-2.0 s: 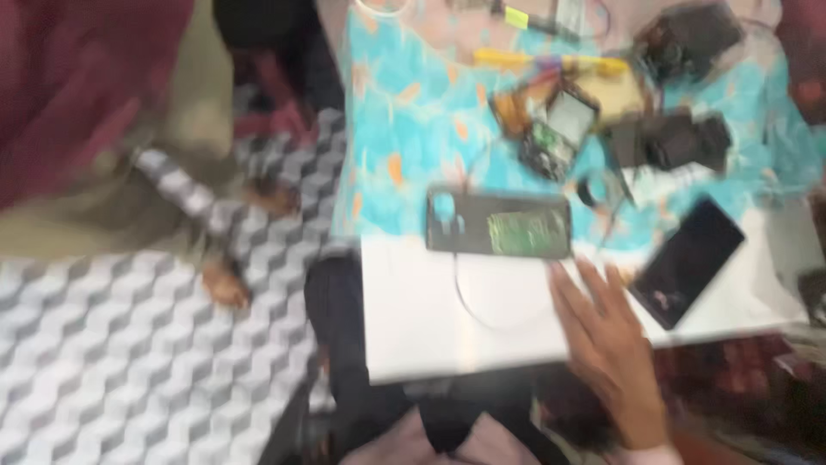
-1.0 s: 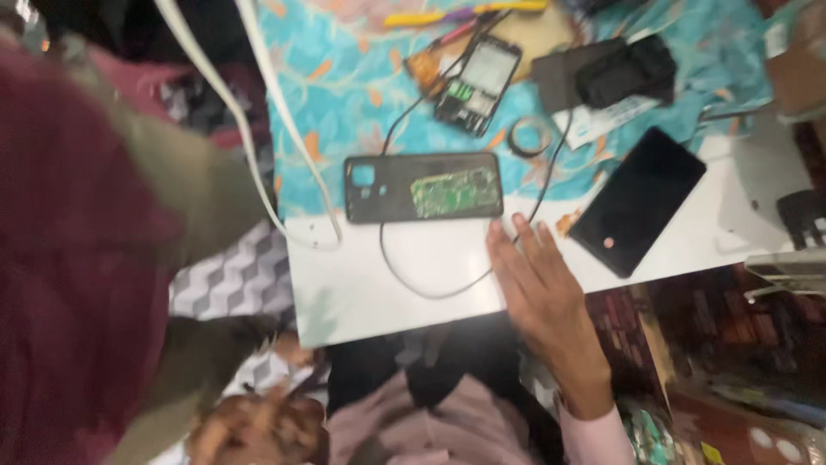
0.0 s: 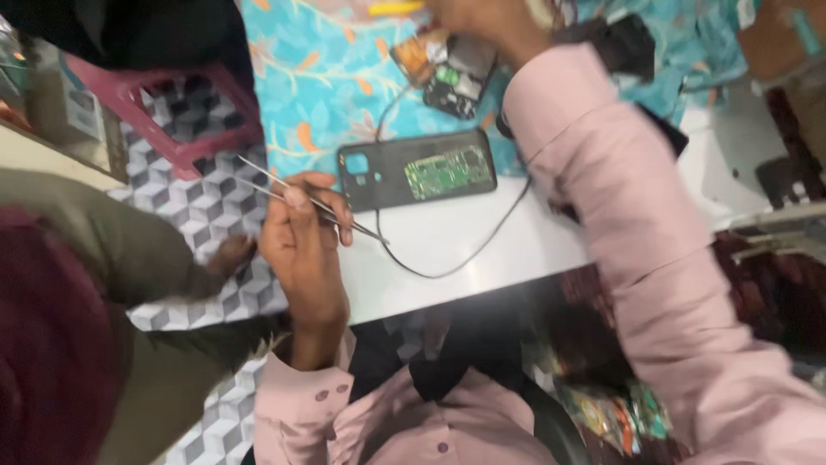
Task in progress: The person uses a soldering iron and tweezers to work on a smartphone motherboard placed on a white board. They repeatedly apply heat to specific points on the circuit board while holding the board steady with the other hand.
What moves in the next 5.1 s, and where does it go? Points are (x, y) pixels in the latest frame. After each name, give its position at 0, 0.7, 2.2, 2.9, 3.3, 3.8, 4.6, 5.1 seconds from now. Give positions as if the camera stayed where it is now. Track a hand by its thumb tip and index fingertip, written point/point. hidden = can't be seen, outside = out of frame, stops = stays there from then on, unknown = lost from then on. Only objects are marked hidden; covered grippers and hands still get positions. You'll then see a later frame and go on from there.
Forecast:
metal tweezers: (314, 204) (331, 216) (371, 125) (359, 116) (405, 150) (411, 132) (390, 141) (401, 159)
black and green screwdriver: hidden (539, 138) (592, 158) (559, 147) (558, 163) (561, 167) (559, 167) (658, 165)
left hand: (292, 195)/(325, 185) (284, 226)/(308, 185) (342, 91)/(370, 107) (347, 84)/(377, 101) (394, 112)/(417, 135) (418, 124)/(433, 85) (396, 141)/(414, 138) (414, 163)/(423, 153)
right hand: (425, 13)/(434, 12) (598, 100)/(558, 128) (656, 149)/(624, 159) (582, 126)/(582, 135) (585, 130)/(574, 145) (582, 128)/(573, 138) (564, 135)/(561, 146) (651, 147)/(651, 150)

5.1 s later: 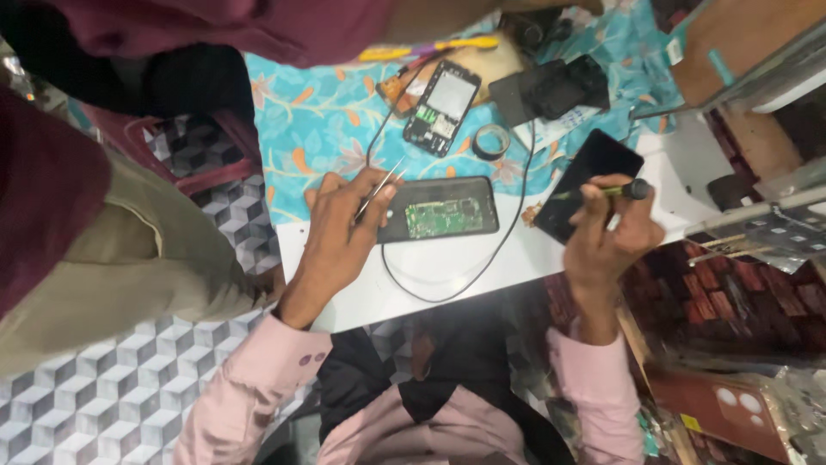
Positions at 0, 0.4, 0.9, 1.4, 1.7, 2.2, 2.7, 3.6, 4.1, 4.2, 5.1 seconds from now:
metal tweezers: (378, 191) (398, 203) (399, 204) (401, 203) (388, 192) (351, 167) (389, 209) (383, 224) (421, 218) (421, 214) (417, 196)
black and green screwdriver: (601, 191) (617, 129) hidden hidden hidden hidden hidden hidden hidden hidden hidden
corded soldering iron: hidden hidden hidden hidden (638, 99) (625, 189) (528, 215) (537, 214) (530, 219) (531, 218) (527, 224)
left hand: (389, 194)/(398, 186) (397, 213)/(402, 205) (392, 221)/(397, 210) (399, 216)/(398, 222) (377, 206)/(399, 189) (362, 195)/(368, 154) (384, 224)/(394, 199) (402, 227)/(371, 191) (425, 203)/(414, 147) (410, 188)/(389, 134) (430, 194)/(407, 139)
right hand: (595, 176)/(598, 179) (604, 118)/(608, 124) (586, 57)/(590, 22) (566, 47)/(576, 44) (670, 92)/(637, 106) (651, 186)/(642, 199) (527, 217)/(536, 211) (553, 201)/(544, 210) (545, 204)/(538, 214) (549, 203)/(542, 213) (544, 210)/(543, 223)

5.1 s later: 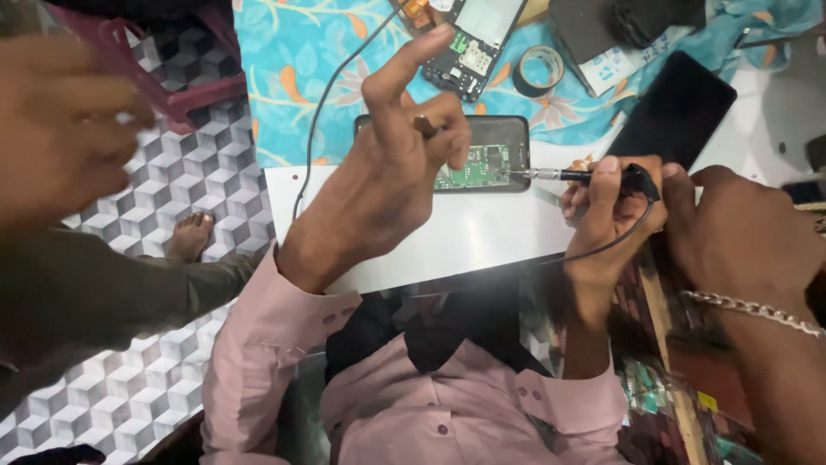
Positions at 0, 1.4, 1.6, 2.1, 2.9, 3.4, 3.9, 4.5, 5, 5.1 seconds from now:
metal tweezers: (434, 134) (407, 151) (399, 146) (403, 147) (403, 121) (407, 124) (401, 133) (403, 124) stops
left hand: (453, 131)/(422, 42) (428, 147)/(431, 112) (423, 137)/(426, 110) (429, 148)/(422, 118) (420, 103)/(423, 92) (416, 106)/(440, 81) (398, 102)/(417, 97) (399, 90)/(417, 100) (405, 97)/(412, 114) (406, 97)/(414, 114)
right hand: (608, 159)/(602, 176) (613, 167)/(595, 193) (615, 171)/(608, 186) (613, 164)/(605, 187) (604, 163)/(598, 181) (611, 157)/(595, 180) (609, 168)/(592, 184) (607, 166)/(587, 185) (610, 162)/(592, 181) (612, 162)/(593, 181)

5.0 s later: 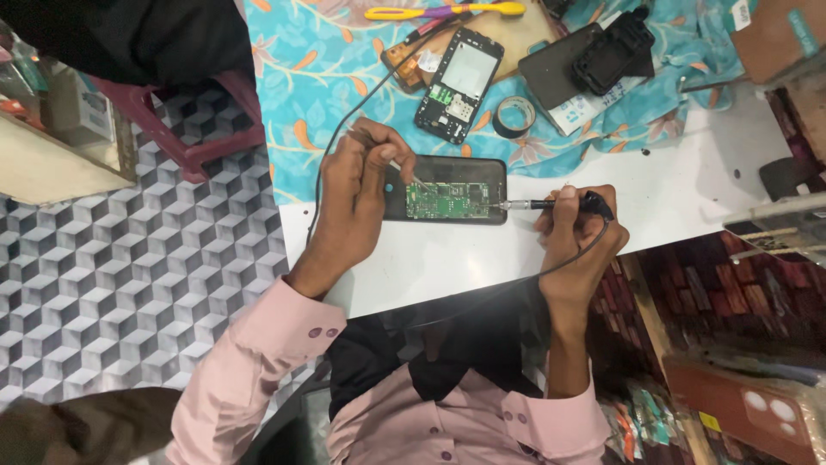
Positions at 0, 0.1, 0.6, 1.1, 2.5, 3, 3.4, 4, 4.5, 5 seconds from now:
corded soldering iron: (547, 204) (548, 201) (542, 202) (543, 204) (565, 208) (546, 192) (545, 192) (549, 191) (549, 187) (545, 178)
left hand: (390, 139)/(398, 153) (392, 138)/(399, 152) (393, 146)/(416, 153) (389, 138)/(402, 135) (394, 156)/(408, 172) stops
right hand: (569, 186)/(556, 203) (570, 186)/(557, 203) (564, 184)/(552, 201) (566, 185)/(552, 203) (598, 189)/(584, 204) (567, 174)/(556, 190) (574, 172)/(563, 190) (578, 167)/(566, 189) (576, 170)/(566, 187) (564, 157)/(559, 182)

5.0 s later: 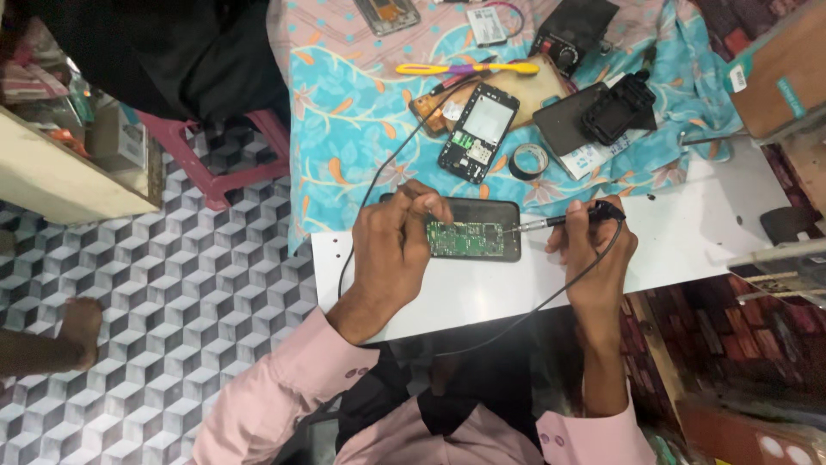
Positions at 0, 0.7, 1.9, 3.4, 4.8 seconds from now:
right hand: (574, 203)/(570, 225) (574, 203)/(571, 218) (591, 209)/(585, 223) (570, 213)/(569, 221) (571, 213)/(573, 220)

